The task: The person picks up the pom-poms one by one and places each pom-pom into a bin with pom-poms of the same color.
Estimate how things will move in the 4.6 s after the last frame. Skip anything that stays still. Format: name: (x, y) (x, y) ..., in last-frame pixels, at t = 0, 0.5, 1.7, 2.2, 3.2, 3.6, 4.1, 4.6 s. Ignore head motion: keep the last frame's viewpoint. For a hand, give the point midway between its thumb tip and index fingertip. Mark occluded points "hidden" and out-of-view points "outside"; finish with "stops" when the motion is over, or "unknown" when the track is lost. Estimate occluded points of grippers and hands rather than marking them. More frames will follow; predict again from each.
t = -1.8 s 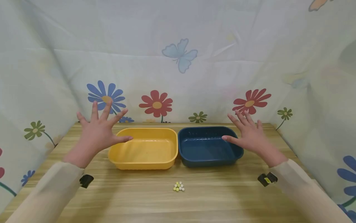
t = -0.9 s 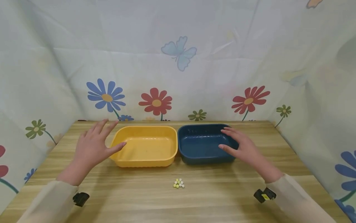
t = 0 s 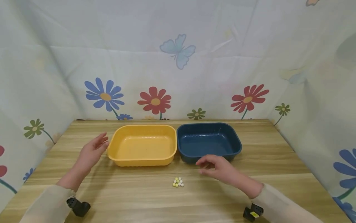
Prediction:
white pom-pom: (182, 185) (182, 185) (181, 185) (182, 184) (185, 173) (187, 163) (189, 148) (190, 131)
right hand: (193, 167) (185, 177) (179, 184) (179, 183) (183, 172) (184, 163) (186, 148) (187, 133)

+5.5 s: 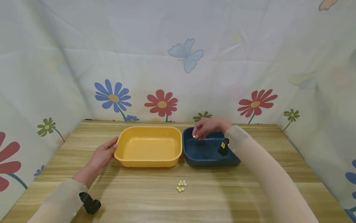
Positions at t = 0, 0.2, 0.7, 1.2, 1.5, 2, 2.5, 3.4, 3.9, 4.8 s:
white pom-pom: (194, 136) (194, 139) (195, 142) (195, 146) (194, 148) (189, 150) stops
right hand: (191, 137) (191, 139) (192, 141) (192, 146) (192, 147) (191, 147) (193, 144) (194, 139) (188, 161) (181, 186)

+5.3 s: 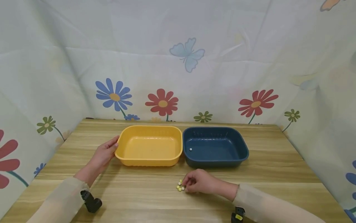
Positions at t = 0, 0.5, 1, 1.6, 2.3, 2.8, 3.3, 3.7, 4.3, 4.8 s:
white pom-pom: (182, 188) (183, 188) (183, 188) (184, 187) (186, 173) (191, 150) (199, 136) (202, 136) (199, 142) (199, 144)
right hand: (181, 187) (180, 188) (181, 188) (181, 186) (184, 173) (189, 150) (196, 137) (199, 136) (197, 142) (196, 144)

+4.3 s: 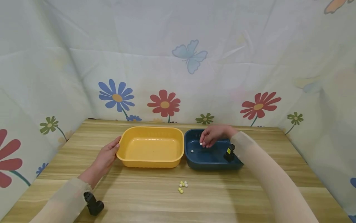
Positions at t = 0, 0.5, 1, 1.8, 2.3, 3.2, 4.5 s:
white pom-pom: (201, 144) (200, 146) (199, 149) stops
right hand: (198, 143) (198, 145) (196, 148) (196, 149) (197, 149) (199, 134) (188, 174)

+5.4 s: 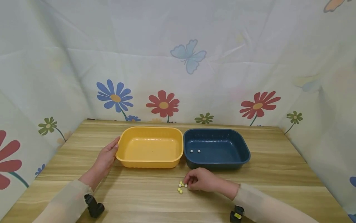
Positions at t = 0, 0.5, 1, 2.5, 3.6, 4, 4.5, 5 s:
white pom-pom: (186, 186) (186, 187) (186, 187) (196, 151) (205, 137) (204, 141) (206, 146) (208, 148)
right hand: (184, 184) (184, 185) (183, 186) (193, 151) (202, 138) (202, 140) (203, 145) (205, 147)

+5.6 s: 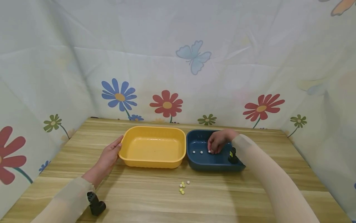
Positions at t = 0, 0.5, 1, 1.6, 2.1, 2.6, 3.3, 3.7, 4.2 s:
right hand: (207, 151) (207, 151) (207, 151) (207, 149) (206, 134) (207, 143) (194, 175) (188, 180) (187, 180)

